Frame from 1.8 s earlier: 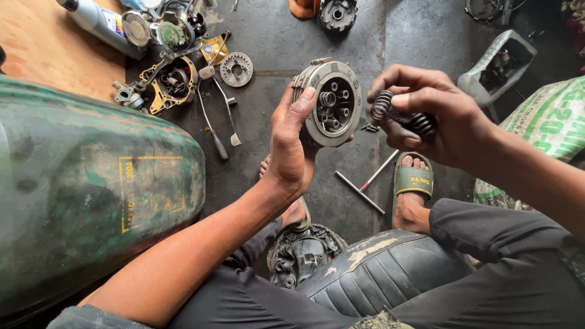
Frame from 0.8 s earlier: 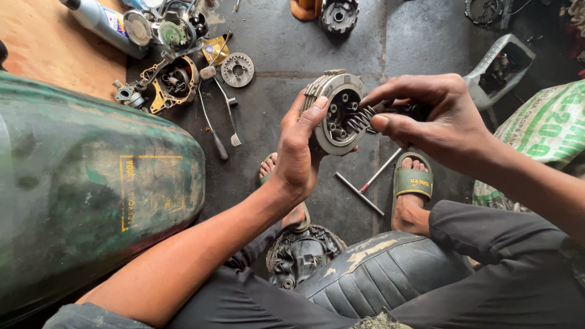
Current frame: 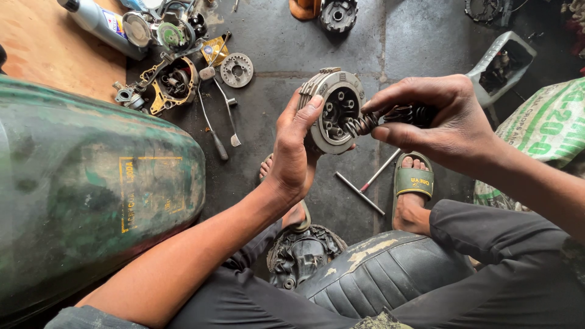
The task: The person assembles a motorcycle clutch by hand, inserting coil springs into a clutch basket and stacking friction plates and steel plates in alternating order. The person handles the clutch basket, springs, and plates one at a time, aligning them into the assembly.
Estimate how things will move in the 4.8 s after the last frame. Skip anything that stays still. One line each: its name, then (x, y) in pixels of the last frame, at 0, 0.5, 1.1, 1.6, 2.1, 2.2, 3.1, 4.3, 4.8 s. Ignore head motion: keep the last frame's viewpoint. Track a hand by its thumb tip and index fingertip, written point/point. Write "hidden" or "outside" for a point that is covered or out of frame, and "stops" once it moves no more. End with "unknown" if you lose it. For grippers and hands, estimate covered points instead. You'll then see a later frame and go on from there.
bunch of coil springs: (386, 118) (395, 108) (406, 93) (391, 105) (405, 94) (402, 97) (387, 113) (380, 112) (384, 101)
left hand: (316, 99)/(331, 81) (315, 97)/(331, 78) (316, 96)/(332, 77) (317, 96)/(334, 76) (313, 91)/(331, 72) (312, 91)/(330, 74) (302, 90)/(329, 75) (311, 93)/(330, 79) (317, 94)/(336, 79)
right hand: (378, 134)/(368, 110) (390, 95)/(380, 99) (405, 62)/(397, 87) (370, 115)/(369, 94) (383, 98)/(384, 87) (382, 99)/(377, 90) (362, 128)/(369, 110) (371, 133)/(364, 113) (365, 134)/(359, 117)

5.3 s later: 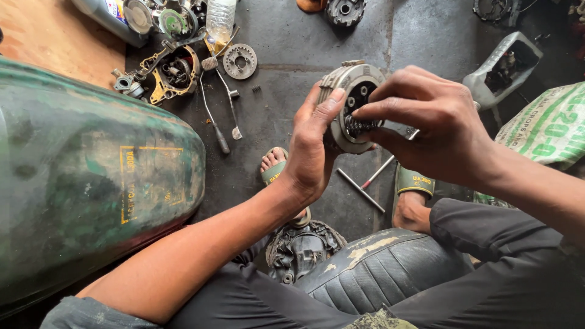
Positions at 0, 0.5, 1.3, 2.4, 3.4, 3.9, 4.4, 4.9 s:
bunch of coil springs: (364, 123) (361, 117) (359, 120) (353, 122) (411, 93) (393, 122) (395, 106) (386, 111)
left hand: (334, 91)/(353, 77) (323, 88)/(348, 74) (321, 88)/(345, 71) (327, 89)/(350, 77) (324, 91)/(345, 74) (320, 90)/(341, 74) (321, 88)/(344, 71) (322, 87)/(346, 72)
right hand: (369, 136)/(359, 113) (462, 51)/(448, 43) (410, 84)/(415, 74) (372, 139)/(350, 116) (425, 70)/(409, 91) (375, 147)/(362, 119) (399, 118)/(385, 100) (394, 111)/(381, 103)

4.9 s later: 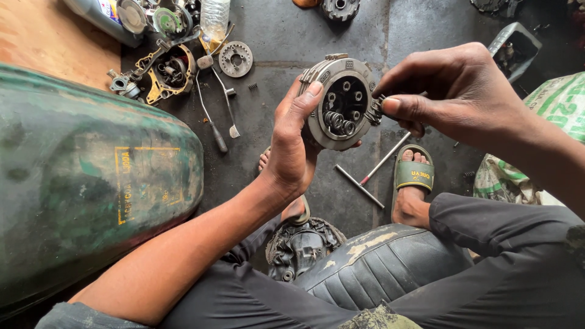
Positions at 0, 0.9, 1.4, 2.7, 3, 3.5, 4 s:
clutch plate stack on pressure plate: (333, 102) (332, 101) (332, 101) (332, 103) (330, 104) (329, 103) (322, 94)
splined silver clutch hub: (345, 104) (344, 103) (344, 103) (344, 105) (342, 105) (342, 105) (334, 96)
bunch of coil springs: (380, 108) (387, 125) (392, 116) (386, 110) (391, 108) (423, 65) hidden
left hand: (314, 85)/(338, 69) (312, 86)/(332, 70) (316, 84)/(338, 70) (315, 86)/(336, 70) (315, 86)/(336, 67) (313, 87)/(334, 68) (307, 78)/(327, 63)
right hand: (387, 107)/(375, 99) (359, 144)/(352, 116) (380, 126)/(381, 118) (376, 128)/(366, 108) (381, 119)/(376, 107) (415, 60)/(415, 56) (388, 96)/(395, 93)

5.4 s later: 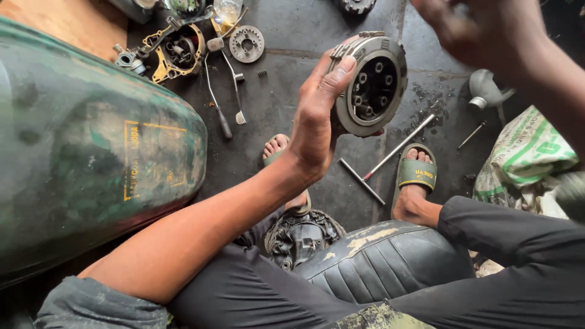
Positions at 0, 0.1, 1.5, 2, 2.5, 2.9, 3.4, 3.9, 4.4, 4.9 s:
clutch plate stack on pressure plate: (360, 84) (362, 84) (386, 95) (385, 96) (367, 78) (382, 97) (382, 103) (377, 100) stops
splined silver clutch hub: (373, 86) (377, 86) (410, 97) (410, 99) (389, 78) (406, 101) (408, 107) stops
left hand: (346, 63)/(367, 45) (342, 62)/(364, 34) (418, 161)/(391, 37) (417, 164)/(395, 47) (410, 143)/(380, 37) (411, 153)/(390, 47) (409, 154)/(397, 53) (404, 150)/(391, 48) (402, 148)/(388, 47) (403, 155)/(389, 49)

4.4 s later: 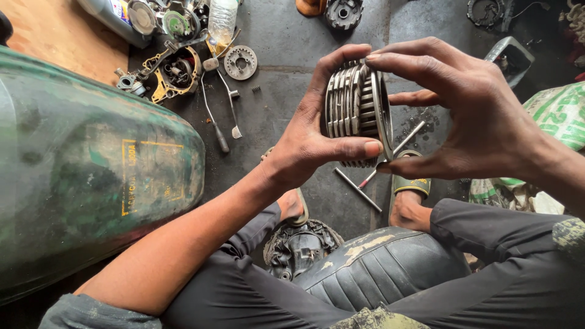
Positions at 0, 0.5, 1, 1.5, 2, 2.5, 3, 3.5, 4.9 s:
clutch plate stack on pressure plate: (346, 106) (345, 107) (341, 107) (343, 110) (343, 108) (337, 107) (336, 107) (332, 107) (330, 102)
splined silver clutch hub: (378, 111) (381, 113) (382, 107) (458, 79) (460, 72) (418, 67) (412, 77) (401, 98) (398, 97)
clutch friction plate ring: hidden hidden (352, 103) (351, 112) (351, 110) (343, 107) (342, 108) (340, 109) (338, 105)
left hand: (374, 153)/(358, 55) (375, 159)/(358, 58) (372, 156)/(351, 55) (331, 143)/(340, 47) (328, 141)/(339, 46) (323, 126)/(339, 45) (323, 128)/(342, 78) (329, 130)/(345, 56) (326, 123)/(341, 48)
right hand: (384, 160)/(368, 61) (386, 163)/(371, 60) (397, 159)/(381, 53) (487, 138)/(435, 15) (503, 118)/(433, 28) (452, 73)/(420, 39) (440, 92)/(426, 60) (421, 127)/(401, 69) (444, 87)/(402, 43)

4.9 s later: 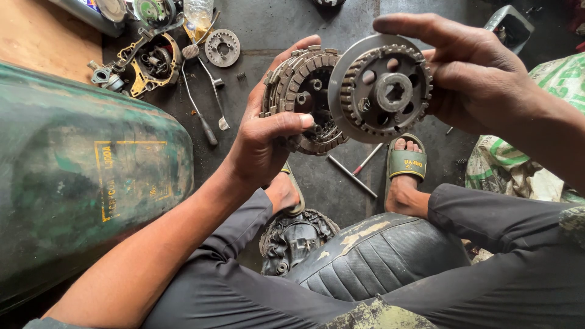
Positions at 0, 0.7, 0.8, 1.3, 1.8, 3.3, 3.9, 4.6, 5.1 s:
clutch plate stack on pressure plate: (307, 101) (308, 101) (307, 102) (308, 105) (311, 111) (328, 118) (294, 94) (270, 88) (258, 71)
splined silver clutch hub: (381, 89) (384, 68) (384, 69) (381, 90) (372, 113) (404, 115) (426, 119) (486, 86) (445, 66)
clutch friction plate ring: (316, 102) (317, 103) (316, 104) (317, 108) (323, 115) (341, 122) (358, 106) (369, 142) (395, 26)
left hand: (303, 124)/(316, 40) (300, 126)/(314, 41) (301, 127)/(314, 42) (303, 130)/(318, 48) (315, 139)/(326, 55) (330, 151)/(338, 68) (286, 93)/(293, 32) (265, 86)/(255, 28) (247, 77)/(235, 16)
right hand: (429, 76)/(383, 30) (426, 48)/(403, 8) (427, 45)/(404, 11) (419, 62)/(393, 36) (402, 80)/(378, 70) (375, 110)/(371, 92) (409, 114)/(405, 96) (476, 145)/(434, 148) (438, 61)/(450, 46)

